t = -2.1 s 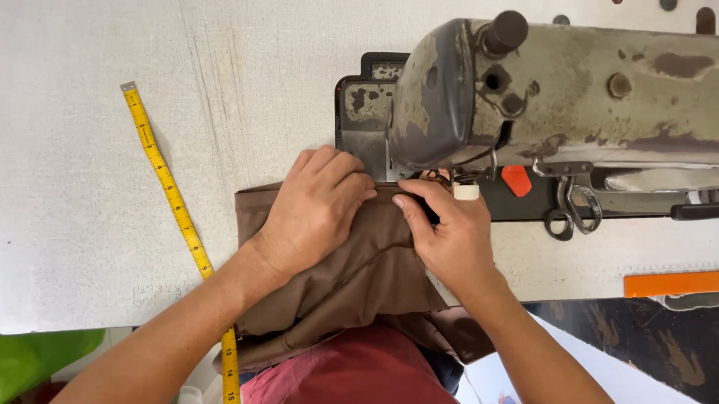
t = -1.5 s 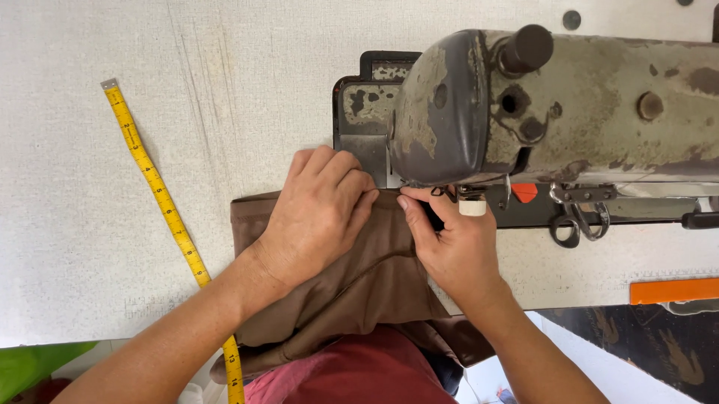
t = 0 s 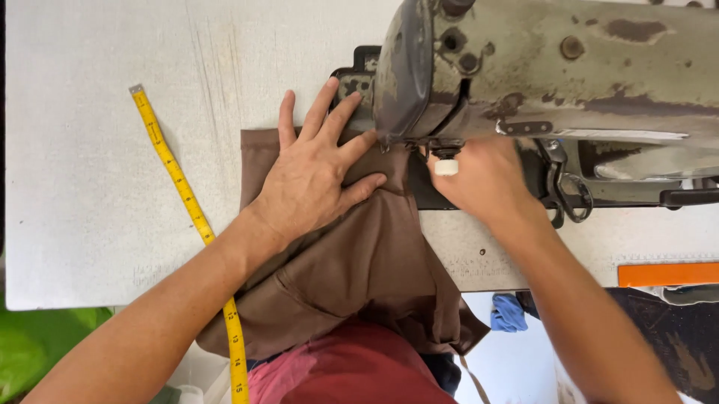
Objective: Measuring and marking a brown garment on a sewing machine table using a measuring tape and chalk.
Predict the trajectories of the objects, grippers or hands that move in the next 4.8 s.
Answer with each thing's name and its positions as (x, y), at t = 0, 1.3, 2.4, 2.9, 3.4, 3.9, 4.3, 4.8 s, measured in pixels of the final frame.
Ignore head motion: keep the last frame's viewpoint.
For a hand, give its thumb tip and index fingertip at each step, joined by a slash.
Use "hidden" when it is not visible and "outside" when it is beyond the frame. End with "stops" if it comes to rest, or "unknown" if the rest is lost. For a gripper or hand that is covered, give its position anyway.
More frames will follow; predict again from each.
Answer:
brown garment: (343, 252) (340, 259) (348, 259) (335, 255) (321, 230) (307, 213) (318, 229) (310, 235)
left hand: (384, 176)/(376, 130) (306, 283)/(284, 262) (375, 187)/(377, 187) (375, 199)/(378, 199) (358, 191)/(382, 165) (358, 157)/(382, 131) (138, 349)/(148, 340) (266, 320)/(238, 334)
right hand: (461, 137)/(471, 148) (434, 309)/(459, 297) (407, 236)/(407, 203) (408, 239)/(398, 197) (396, 230)/(397, 185) (389, 209)/(396, 161) (444, 325)/(467, 317) (437, 320)/(454, 339)

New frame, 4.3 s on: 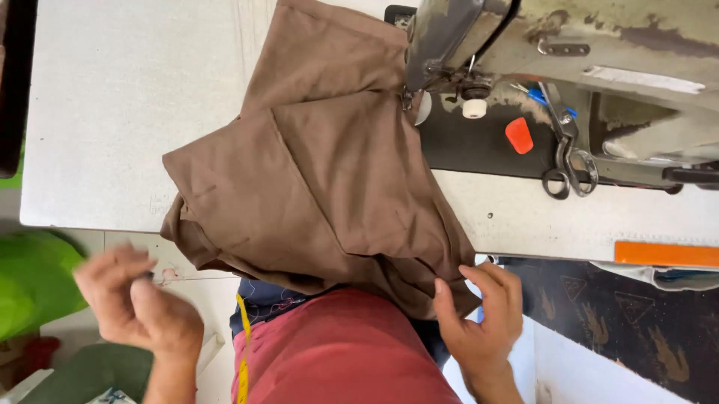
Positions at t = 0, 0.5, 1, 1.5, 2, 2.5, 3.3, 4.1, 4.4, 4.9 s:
brown garment: (326, 180) (315, 193) (220, 134) (216, 131) (219, 123) (228, 133) (207, 136) (232, 118) (241, 114) (240, 105)
left hand: (142, 277)/(153, 269) (264, 277)/(233, 293) (32, 16)/(33, 20) (264, 164)/(250, 173) (259, 156)/(273, 143) (280, 179)/(265, 182) (301, 190)/(277, 185) (395, 218)/(395, 156) (399, 205)/(391, 134) (399, 181)/(394, 104)
right hand: (442, 278)/(466, 269) (434, 278)/(449, 298) (370, 287)/(395, 293) (386, 277)/(424, 298) (389, 284)/(432, 302) (398, 223)/(396, 195) (406, 224)/(400, 195) (408, 238)/(406, 212) (413, 226)/(414, 201) (406, 215)/(415, 185)

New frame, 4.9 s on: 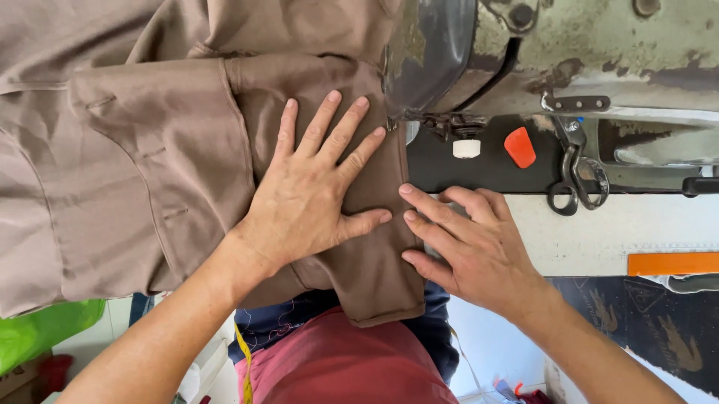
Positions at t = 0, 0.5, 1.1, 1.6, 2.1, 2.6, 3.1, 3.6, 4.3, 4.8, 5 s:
brown garment: (208, 146) (197, 137) (208, 144) (179, 182) (156, 194) (154, 206) (167, 206) (173, 213) (185, 172) (142, 170) (148, 170)
large metal scissors: (572, 163) (572, 163) (572, 163) (572, 163) (572, 163) (572, 163) (572, 163) (572, 163) (617, 151) (524, 210) (444, 241)
left hand: (393, 216)/(383, 129) (383, 193)/(383, 102) (270, 203)/(251, 132) (383, 270)/(382, 274) (358, 257)/(367, 262) (387, 289)/(371, 281) (379, 297)/(371, 288) (369, 293)/(359, 289) (387, 225)/(390, 219) (379, 213)/(386, 205) (382, 214)/(391, 205)
right hand: (403, 251)/(411, 216) (401, 235)/(406, 205) (406, 254)/(405, 230) (422, 272)/(398, 262) (404, 249)/(403, 254) (401, 263)/(395, 264) (410, 260)/(409, 257) (410, 275)/(403, 275) (538, 118)/(575, 84) (509, 219)/(512, 190) (420, 241)/(430, 234)

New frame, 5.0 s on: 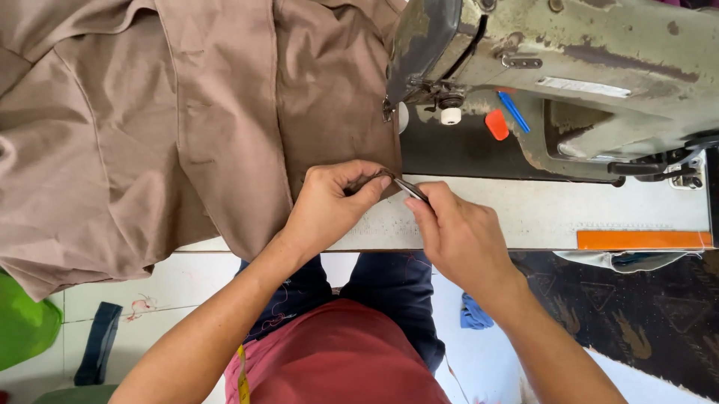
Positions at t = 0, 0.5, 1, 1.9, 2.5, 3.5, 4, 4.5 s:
brown garment: (197, 129) (201, 131) (207, 129) (225, 145) (222, 152) (204, 138) (213, 120) (197, 102)
large metal scissors: (433, 206) (427, 201) (469, 179) (555, 180) stops
left hand: (384, 179)/(391, 173) (384, 181)/(390, 186) (390, 195)/(395, 197) (364, 228)/(369, 229) (396, 232)/(381, 219) (376, 147)/(374, 140) (388, 86)/(388, 58) (362, 56)/(367, 19)
right hand: (414, 204)/(421, 201) (406, 192)/(418, 190) (450, 172)/(449, 166) (416, 224)/(408, 224) (418, 224)/(410, 222) (482, 229)/(472, 223) unknown

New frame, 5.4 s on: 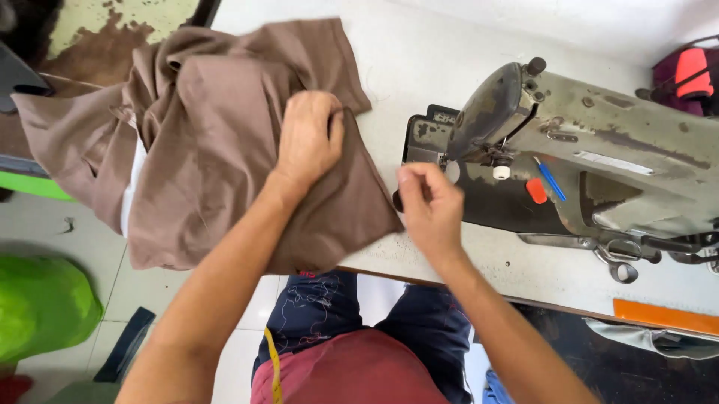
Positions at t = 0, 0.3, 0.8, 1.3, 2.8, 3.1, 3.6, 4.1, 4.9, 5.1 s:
brown garment: (230, 151) (228, 177) (273, 387) (299, 329) (316, 279) (322, 264) (406, 313) (401, 306) (386, 344) (381, 352)
left hand: (339, 116)/(336, 113) (315, 157)/(307, 146) (336, 286)/(318, 185) (347, 281)/(354, 267) (346, 180)/(345, 153) (373, 150)/(359, 113) (333, 217)/(341, 214) (341, 237)/(340, 225) (339, 303)/(344, 317) (344, 292)/(359, 305)
right hand: (404, 171)/(394, 183) (363, 145)/(350, 143) (346, 283)/(344, 281) (336, 336)/(340, 333) (415, 287)/(401, 275) (358, 272)/(357, 267) (561, 282)/(551, 295) (521, 301)/(509, 309) (522, 365)/(516, 377) (510, 395)/outside

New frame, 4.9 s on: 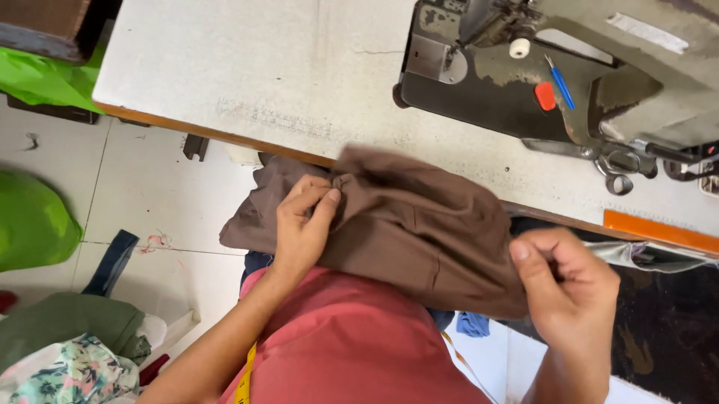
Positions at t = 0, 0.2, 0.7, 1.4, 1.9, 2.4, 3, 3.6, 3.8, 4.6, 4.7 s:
brown garment: (382, 230) (375, 244) (379, 261) (387, 240) (336, 230) (337, 199) (355, 225) (391, 214) (392, 210) (386, 126) (370, 145)
left hand: (334, 193)/(338, 209) (338, 185)/(353, 207) (408, 204)/(373, 235) (413, 226)/(415, 229) (315, 213)/(326, 225) (379, 213)/(377, 207) (407, 209)/(402, 220) (434, 161)/(440, 171) (423, 148)/(435, 144) (399, 14)/(416, 1) (399, 68)/(417, 66)
right hand: (521, 245)/(514, 256) (502, 278)/(500, 289) (468, 349)/(472, 358) (453, 240)/(457, 218) (352, 226)/(348, 223) (380, 205)/(373, 203) (457, 184)/(445, 188) (506, 166)/(501, 159) (503, 151)/(496, 141) (415, 219)/(418, 216) (413, 223)/(418, 225)

